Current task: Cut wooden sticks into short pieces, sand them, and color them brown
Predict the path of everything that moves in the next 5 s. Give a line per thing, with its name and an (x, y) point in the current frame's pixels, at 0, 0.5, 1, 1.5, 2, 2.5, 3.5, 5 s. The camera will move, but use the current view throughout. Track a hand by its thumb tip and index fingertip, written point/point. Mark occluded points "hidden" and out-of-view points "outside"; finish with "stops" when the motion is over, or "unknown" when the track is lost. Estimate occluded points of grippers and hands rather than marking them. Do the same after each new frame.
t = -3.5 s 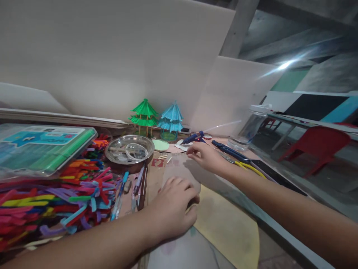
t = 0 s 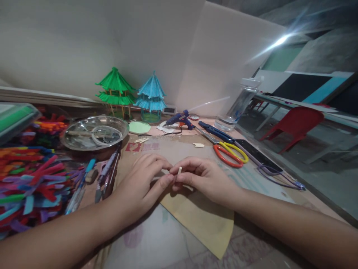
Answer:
yellow sandpaper sheet: (201, 217) (201, 217) (201, 206) (190, 184) (182, 184) (186, 190) (187, 210) (187, 210)
short wooden stick piece: (180, 173) (183, 178) (185, 156) (187, 152) (190, 145) (187, 151) (180, 166) (178, 172)
left hand: (170, 173)/(172, 177) (172, 177)/(175, 180) (173, 194)/(177, 189) (171, 191)/(168, 187) (168, 192)/(160, 189) (171, 188)/(179, 189) (175, 204)/(178, 182) (175, 204)/(176, 187)
right hand: (173, 178)/(171, 174) (182, 168)/(181, 177) (182, 157)/(183, 156) (183, 150)/(186, 154) (186, 140)/(189, 146) (183, 145)/(186, 151) (179, 169)/(179, 173) (180, 170)/(179, 176)

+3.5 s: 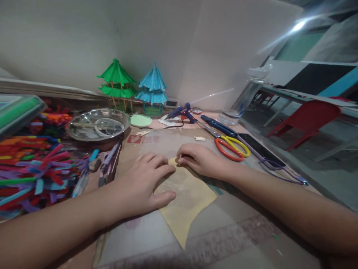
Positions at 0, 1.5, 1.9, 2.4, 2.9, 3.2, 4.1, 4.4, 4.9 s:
short wooden stick piece: (179, 158) (176, 164) (176, 163) (177, 159) (175, 165) (174, 165) (177, 164) (175, 166) (182, 152)
left hand: (172, 193)/(176, 173) (173, 193)/(174, 178) (173, 193)/(174, 177) (172, 191)/(175, 175) (169, 169)/(172, 174) (170, 171)/(168, 177) (171, 171)/(172, 172) (172, 172)/(169, 177) (168, 177)/(172, 172)
right hand: (178, 161)/(177, 164) (178, 162)/(178, 168) (179, 161)/(179, 167) (178, 155)/(178, 159) (172, 161)/(174, 167) (169, 166)/(173, 169) (175, 162)/(176, 166) (174, 165)/(173, 170) (180, 150)/(182, 155)

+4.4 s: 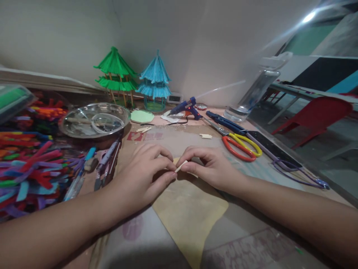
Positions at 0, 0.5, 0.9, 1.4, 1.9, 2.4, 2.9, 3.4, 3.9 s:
short wooden stick piece: (181, 167) (187, 150) (185, 155) (185, 156) (187, 153) (184, 154) (180, 158) stops
left hand: (177, 173)/(173, 179) (172, 178)/(177, 173) (171, 179)/(179, 171) (172, 180)/(177, 172) (173, 182)/(175, 171) (171, 184)/(174, 174) (170, 188)/(173, 176) stops
right hand: (179, 166)/(178, 171) (186, 148)/(187, 154) (184, 154)/(183, 160) (184, 150)/(185, 159) (186, 148)/(187, 156) (185, 149)/(185, 157) (179, 153)/(179, 161) (177, 157)/(176, 165) (177, 158)/(177, 165)

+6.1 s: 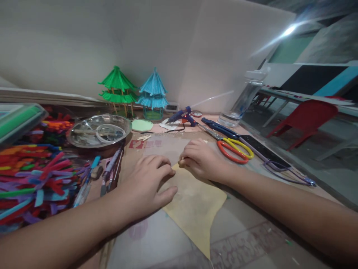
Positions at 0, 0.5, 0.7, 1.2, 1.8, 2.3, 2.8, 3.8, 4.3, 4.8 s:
short wooden stick piece: (182, 161) (189, 155) (186, 158) (180, 168) (179, 169) (182, 169) (182, 170) (179, 165) (178, 169) (180, 171)
left hand: (173, 188)/(173, 178) (174, 184)/(174, 174) (173, 171)/(175, 171) (176, 170)/(176, 174) (175, 170)/(177, 175) (178, 174)/(179, 181) (178, 176)/(178, 181) (172, 183)/(174, 181) stops
right hand: (180, 163)/(181, 169) (182, 159)/(186, 159) (182, 161)/(185, 160) (178, 167)/(180, 165) (178, 166)/(179, 166) (178, 171)/(179, 168) (178, 169)/(181, 168) (177, 165)/(179, 171) (176, 168)/(178, 172) (179, 167)/(180, 171)

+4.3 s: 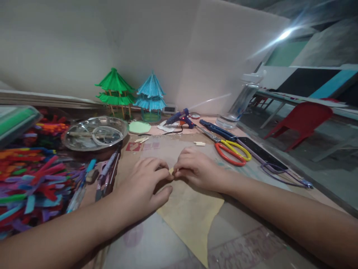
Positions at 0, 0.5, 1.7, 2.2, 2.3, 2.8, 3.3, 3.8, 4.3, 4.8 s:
left hand: (167, 186)/(170, 185) (168, 186)/(171, 185) (165, 189)/(171, 187) (166, 188)/(171, 185) (166, 188)/(170, 185) (166, 188)/(170, 185) (166, 188)/(170, 185) (167, 188)/(170, 186) (166, 188)/(170, 184) (170, 176)/(170, 179)
right hand: (173, 172)/(175, 175) (176, 171)/(177, 175) (175, 175)/(177, 183) (176, 171)/(177, 178) (175, 174)/(176, 180) (175, 175)/(176, 180) (176, 172)/(177, 178) (174, 176)/(176, 180) (176, 166)/(178, 171) (172, 173)/(175, 172)

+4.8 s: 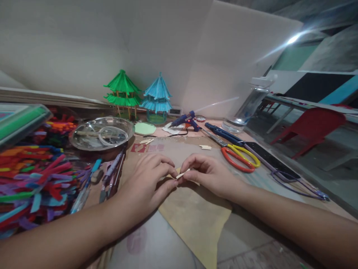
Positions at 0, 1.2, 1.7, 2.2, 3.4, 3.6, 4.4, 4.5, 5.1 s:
short wooden stick piece: (183, 174) (165, 157) (148, 143) stops
short wooden stick piece: hidden hidden hidden (203, 147) (190, 173) (189, 179) (185, 179) stops
left hand: (176, 179)/(176, 182) (174, 201)/(177, 189) (174, 201)/(178, 189) (173, 197)/(179, 187) (176, 185)/(180, 185) (177, 178)/(177, 182) (181, 185)/(181, 189) (182, 187)/(181, 191) (180, 186)/(183, 192)
right hand: (179, 176)/(182, 175) (170, 153)/(168, 157) (174, 137)/(170, 139) (206, 147)/(202, 150) (183, 174)/(188, 174) (183, 175)/(187, 177) (183, 175)/(187, 177) (182, 178)/(186, 179) (185, 175)/(187, 179)

